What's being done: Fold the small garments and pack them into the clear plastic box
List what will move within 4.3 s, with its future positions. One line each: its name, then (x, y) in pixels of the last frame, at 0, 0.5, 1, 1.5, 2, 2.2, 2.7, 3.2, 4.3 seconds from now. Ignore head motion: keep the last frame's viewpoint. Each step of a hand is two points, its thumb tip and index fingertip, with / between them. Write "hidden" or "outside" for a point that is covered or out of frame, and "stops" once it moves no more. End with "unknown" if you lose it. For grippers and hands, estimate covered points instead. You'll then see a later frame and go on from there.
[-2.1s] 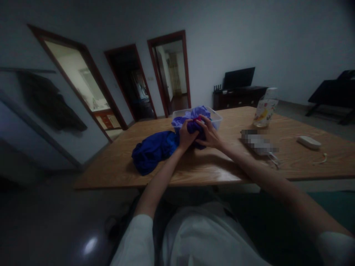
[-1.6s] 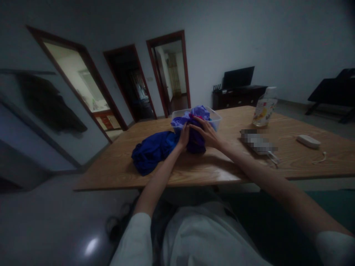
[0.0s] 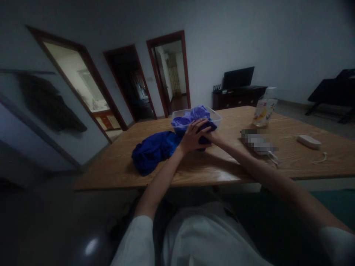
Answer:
dark purple garment with pink trim: (206, 133) (207, 128) (201, 127) (194, 125) (193, 122) (197, 128) (200, 128) (203, 130) (204, 136)
left hand: (211, 145)/(213, 128) (204, 137)/(211, 128) (204, 132)/(202, 123) (198, 127)/(191, 119) (190, 121)/(187, 118) (193, 123)/(193, 119) (205, 131)/(197, 117) (211, 143)/(202, 120) (207, 140)/(207, 126)

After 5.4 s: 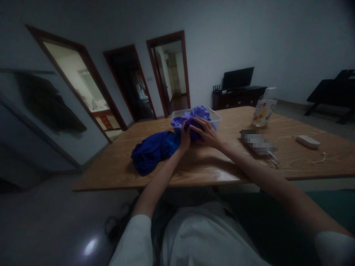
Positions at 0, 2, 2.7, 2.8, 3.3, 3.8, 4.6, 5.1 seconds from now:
dark purple garment with pink trim: (193, 130) (193, 129) (202, 132) (204, 132) (204, 133) (194, 127) (200, 123) (204, 123)
right hand: (196, 138)/(190, 127) (196, 144)/(195, 118) (205, 135)/(201, 122) (206, 133)/(203, 121) (209, 124)/(203, 117) (197, 140)/(199, 120) (200, 134)/(206, 119) (212, 124)/(205, 120)

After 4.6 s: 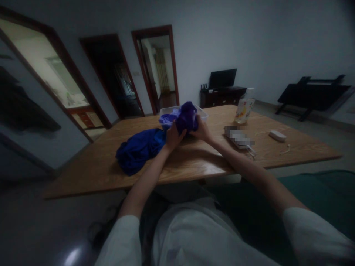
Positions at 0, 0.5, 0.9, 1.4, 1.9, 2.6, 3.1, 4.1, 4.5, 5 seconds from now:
dark purple garment with pink trim: (187, 119) (191, 119) (187, 127) (182, 122) (181, 126) (191, 119) (183, 118) (181, 120) (184, 118) (185, 118)
left hand: (186, 128)/(179, 122) (190, 132)/(186, 117) (184, 131)/(182, 117) (185, 131)/(178, 126) (187, 130)/(181, 128) (198, 143)/(194, 127) (185, 132)/(187, 124) (192, 131)/(185, 117) (191, 131)/(196, 120) (192, 129)/(191, 116)
right hand: (186, 130)/(192, 115) (198, 120)/(191, 117) (193, 120)/(188, 123) (185, 132)/(186, 115) (188, 133)/(184, 116) (196, 119)/(193, 108) (194, 113)/(189, 122) (189, 126)/(189, 111) (194, 119)/(194, 109) (197, 112)/(192, 111)

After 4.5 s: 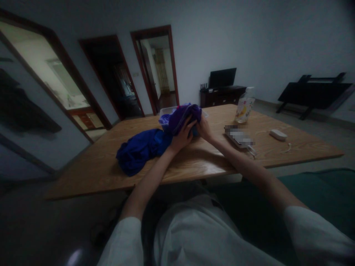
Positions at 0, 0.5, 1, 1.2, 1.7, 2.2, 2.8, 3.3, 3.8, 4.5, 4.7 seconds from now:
left hand: (191, 131)/(196, 120) (192, 129)/(191, 116) (186, 127)/(180, 114) (183, 124)/(174, 114) (174, 120)/(173, 116) (192, 130)/(187, 117) (197, 134)/(196, 120) (191, 131)/(183, 113) (178, 123)/(176, 118) (186, 129)/(187, 122) (188, 131)/(190, 119)
right hand: (194, 119)/(193, 109) (197, 112)/(191, 111) (189, 123)/(187, 116) (186, 131)/(185, 117) (187, 134)/(180, 121) (194, 118)/(193, 110) (195, 117)/(191, 112) (190, 121)/(189, 123) (187, 131)/(182, 126) (190, 126)/(190, 114) (190, 127)/(189, 116)

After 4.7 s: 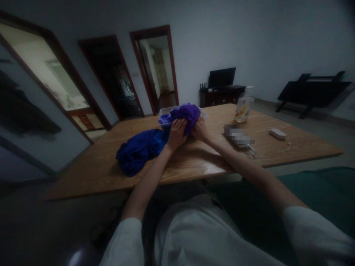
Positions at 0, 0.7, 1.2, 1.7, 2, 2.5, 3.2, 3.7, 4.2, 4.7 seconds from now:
dark purple garment with pink trim: (187, 117) (186, 119) (183, 118) (181, 118) (184, 117) (184, 118) (182, 122) (184, 118) stops
left hand: (188, 131)/(189, 119) (188, 130)/(190, 116) (184, 127)/(183, 118) (186, 128)/(182, 120) (185, 126)/(187, 118) (192, 129)/(190, 115) (183, 127)/(183, 116) (188, 128)/(187, 116) (190, 130)/(192, 118) (182, 127)/(183, 114)
right hand: (190, 127)/(188, 116) (185, 134)/(182, 130) (187, 130)/(182, 121) (185, 128)/(185, 112) (188, 124)/(188, 112) (188, 128)/(187, 120) (186, 129)/(183, 117) (188, 126)/(186, 111) (189, 123)/(185, 113) (187, 129)/(183, 115)

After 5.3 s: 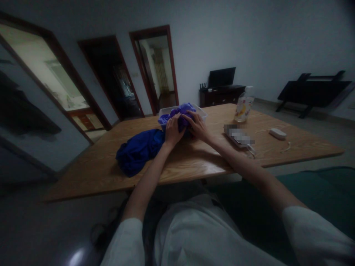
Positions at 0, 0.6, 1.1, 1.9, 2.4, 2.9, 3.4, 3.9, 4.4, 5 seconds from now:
left hand: (185, 125)/(181, 114) (187, 125)/(186, 114) (180, 121)/(180, 115) (186, 125)/(186, 114) (186, 125)/(186, 116) (182, 123)/(177, 115) (185, 125)/(182, 113) (184, 125)/(183, 117) (181, 123)/(176, 117) (186, 130)/(191, 118)

